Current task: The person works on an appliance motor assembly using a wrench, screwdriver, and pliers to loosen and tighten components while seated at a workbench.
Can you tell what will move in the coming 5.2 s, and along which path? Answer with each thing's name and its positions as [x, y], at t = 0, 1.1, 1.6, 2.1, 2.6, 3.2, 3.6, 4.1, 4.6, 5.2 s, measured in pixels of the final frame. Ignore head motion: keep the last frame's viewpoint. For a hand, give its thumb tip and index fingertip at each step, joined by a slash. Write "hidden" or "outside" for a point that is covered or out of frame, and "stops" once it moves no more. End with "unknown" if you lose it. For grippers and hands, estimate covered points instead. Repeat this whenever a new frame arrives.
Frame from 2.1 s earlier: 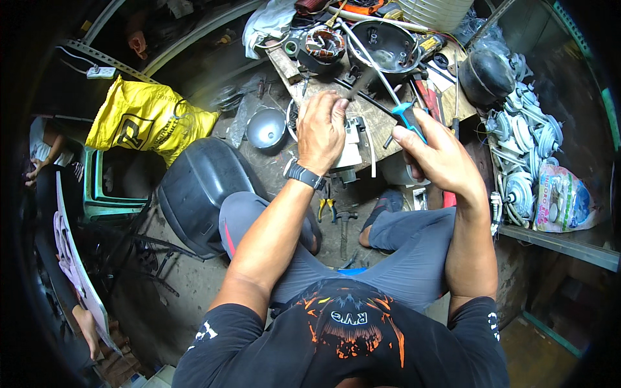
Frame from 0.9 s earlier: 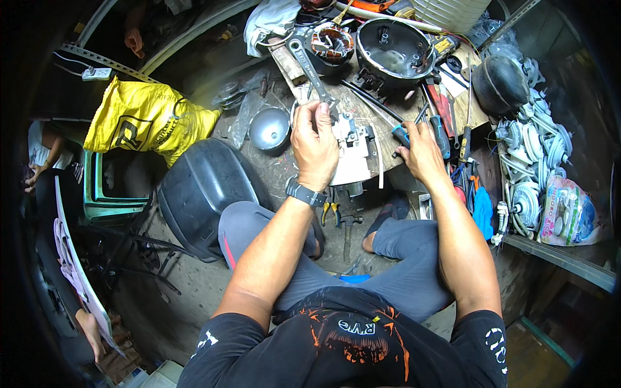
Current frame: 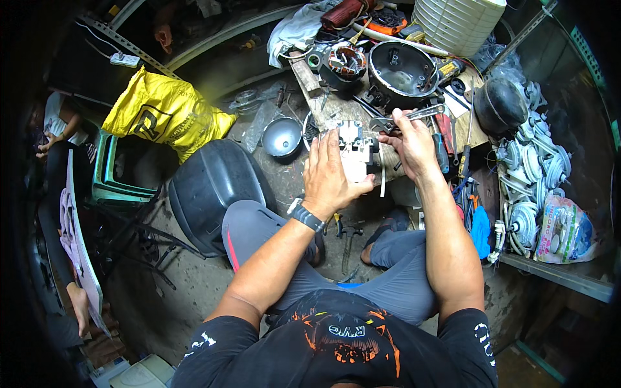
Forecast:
adjustable wrench: [408, 116] [423, 118] [406, 114] [416, 110] [417, 131] [419, 139] [423, 145] [407, 161] [412, 159] [409, 152]
metal motor assembly: [352, 150] [356, 139] [363, 148] [365, 146] [377, 144] [381, 136] [382, 133] [386, 137] stops
left hand: [368, 178]/[333, 128] [357, 153]/[364, 110] [374, 130]/[380, 117] [375, 125]/[381, 113] [380, 137]/[383, 114] [373, 155]/[366, 111] [380, 152]/[370, 109] [384, 147]/[380, 113] stops
right hand: [397, 110]/[393, 115] [407, 122]/[405, 119] [395, 122]/[395, 115] [402, 119]/[403, 112] [398, 127]/[405, 126] [402, 134]/[408, 127] [412, 142]/[413, 135] [403, 163]/[395, 146] [407, 146]/[405, 139] [403, 143]/[403, 143]

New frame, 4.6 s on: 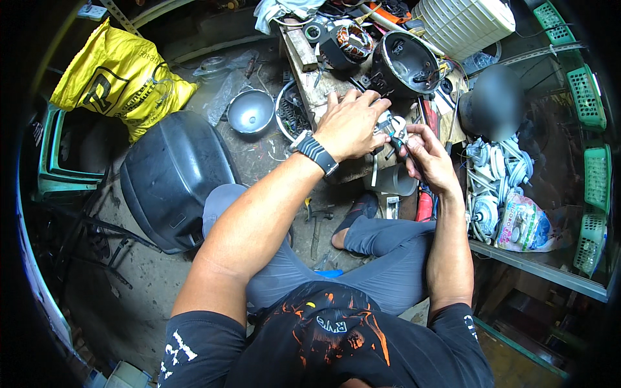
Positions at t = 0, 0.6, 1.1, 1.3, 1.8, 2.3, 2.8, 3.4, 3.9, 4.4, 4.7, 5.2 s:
adjustable wrench: [410, 152] [408, 146] [407, 145] [407, 144] [407, 145] [407, 144] [407, 144] [402, 137] [402, 135] stops
left hand: [385, 138]/[384, 102] [384, 138]/[385, 103] [383, 139]/[385, 103] [383, 139]/[385, 103] [383, 139]/[386, 104] [383, 139]/[386, 104] [382, 139]/[386, 105] [382, 142]/[386, 103] [371, 146]/[385, 101] stops
right hand: [409, 140]/[404, 132] [403, 136]/[402, 136] [404, 135]/[402, 136] [404, 133]/[402, 134] [402, 133]/[399, 138] [403, 132]/[398, 136] [401, 130]/[402, 138] [395, 128]/[398, 138] [395, 127]/[395, 137] [396, 128]/[400, 137] [398, 127]/[397, 134] [395, 128]/[390, 131]

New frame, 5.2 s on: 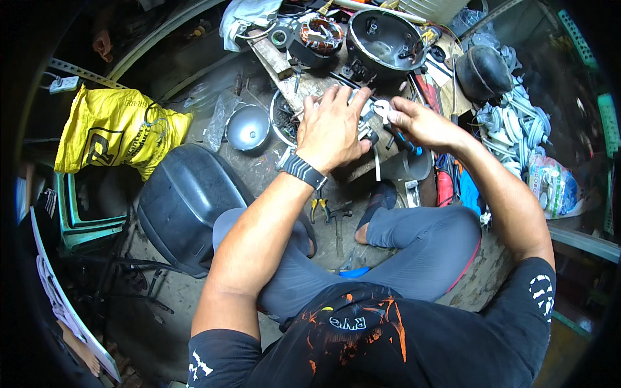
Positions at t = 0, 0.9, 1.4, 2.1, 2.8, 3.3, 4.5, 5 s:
adjustable wrench: [391, 118] [385, 115] [383, 113] [383, 111] [382, 105] [385, 107] [387, 108] [407, 97]
metal motor assembly: [365, 122] [363, 122] [363, 122] [364, 121] [364, 116] [367, 118] [365, 116] [356, 111]
left hand: [363, 140]/[365, 91] [362, 141]/[364, 92] [362, 140]/[361, 90] [364, 140]/[364, 91] [364, 134]/[359, 87] [367, 136]/[357, 85] [365, 133]/[354, 84] [367, 137]/[346, 74]
right hand: [385, 115]/[382, 119] [378, 123]/[386, 98] [379, 123]/[383, 94] [380, 121]/[382, 91] [380, 112]/[379, 88] [380, 112]/[386, 100] [386, 116]/[389, 98] [408, 104]/[406, 97]

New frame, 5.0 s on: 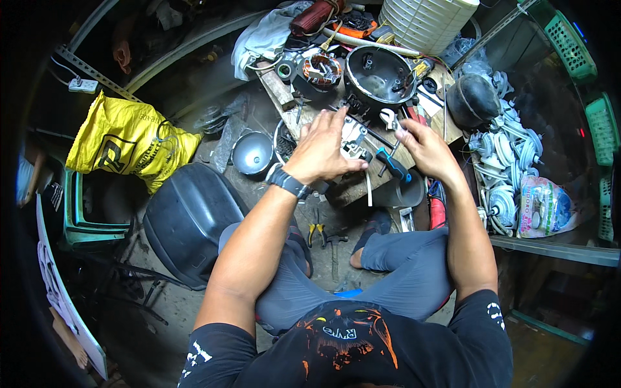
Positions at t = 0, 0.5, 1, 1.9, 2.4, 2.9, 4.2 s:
adjustable wrench: [397, 128] [392, 146] [404, 149] [398, 145] stops
red-handled claw hammer: [412, 113] [412, 113] [412, 113] [416, 117] [421, 125] [420, 107] [391, 131]
left hand: [360, 165]/[342, 107] [348, 180]/[326, 122] [338, 175]/[327, 125] [353, 167]/[340, 122] [353, 165]/[339, 121] [353, 164]/[341, 122] [355, 160]/[344, 119]
right hand: [397, 134]/[396, 128] [394, 151]/[395, 142] [407, 154]/[409, 145] [419, 125]/[424, 118] [424, 137]/[422, 130] [408, 130]/[411, 110] [399, 141]/[400, 121]

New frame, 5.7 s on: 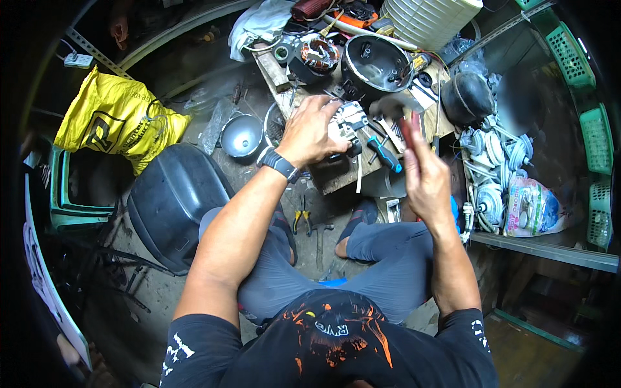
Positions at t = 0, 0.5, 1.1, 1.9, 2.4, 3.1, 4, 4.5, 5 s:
red-handled claw hammer: [407, 130] [410, 136] [396, 117] [378, 110] [417, 103] [407, 107] [407, 140] [451, 126] [450, 126]
left hand: [343, 146]/[340, 105] [342, 144]/[338, 102] [344, 143]/[333, 96] [350, 146]/[322, 94] [348, 143]/[325, 95] [348, 145]/[323, 95] [355, 150]/[345, 99] [354, 150]/[343, 102] [343, 153]/[341, 102]
right hand: [412, 151]/[415, 123] [406, 159]/[412, 126] [401, 136]/[404, 110] [384, 129]/[382, 100] [395, 130]/[398, 100] [391, 133]/[390, 104] [411, 156]/[420, 132] [423, 158]/[427, 139] [453, 142]/[456, 122]

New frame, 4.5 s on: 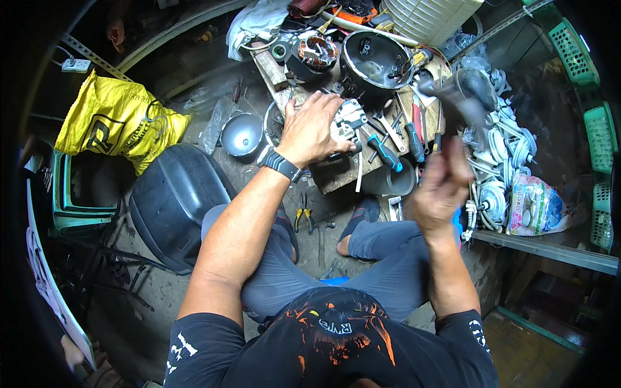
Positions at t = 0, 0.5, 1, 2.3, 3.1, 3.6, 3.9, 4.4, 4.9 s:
adjustable wrench: [391, 133] [391, 133] [391, 133] [388, 155] [385, 154] [384, 148] [382, 145] [382, 138] [382, 140]
red-handled claw hammer: [451, 124] [452, 123] [417, 118] stops
left hand: [353, 148]/[341, 100] [343, 151]/[340, 100] [341, 156]/[338, 102] [368, 150]/[351, 101] [367, 152]/[351, 101] [367, 154]/[351, 100] [365, 154]/[351, 100] [365, 154]/[352, 100] [355, 156]/[354, 101]
right hand: [422, 156]/[427, 137] [454, 139]/[457, 119] [422, 124]/[426, 114] [385, 146]/[383, 151] [378, 138]/[376, 146] [377, 135]/[374, 138] stops

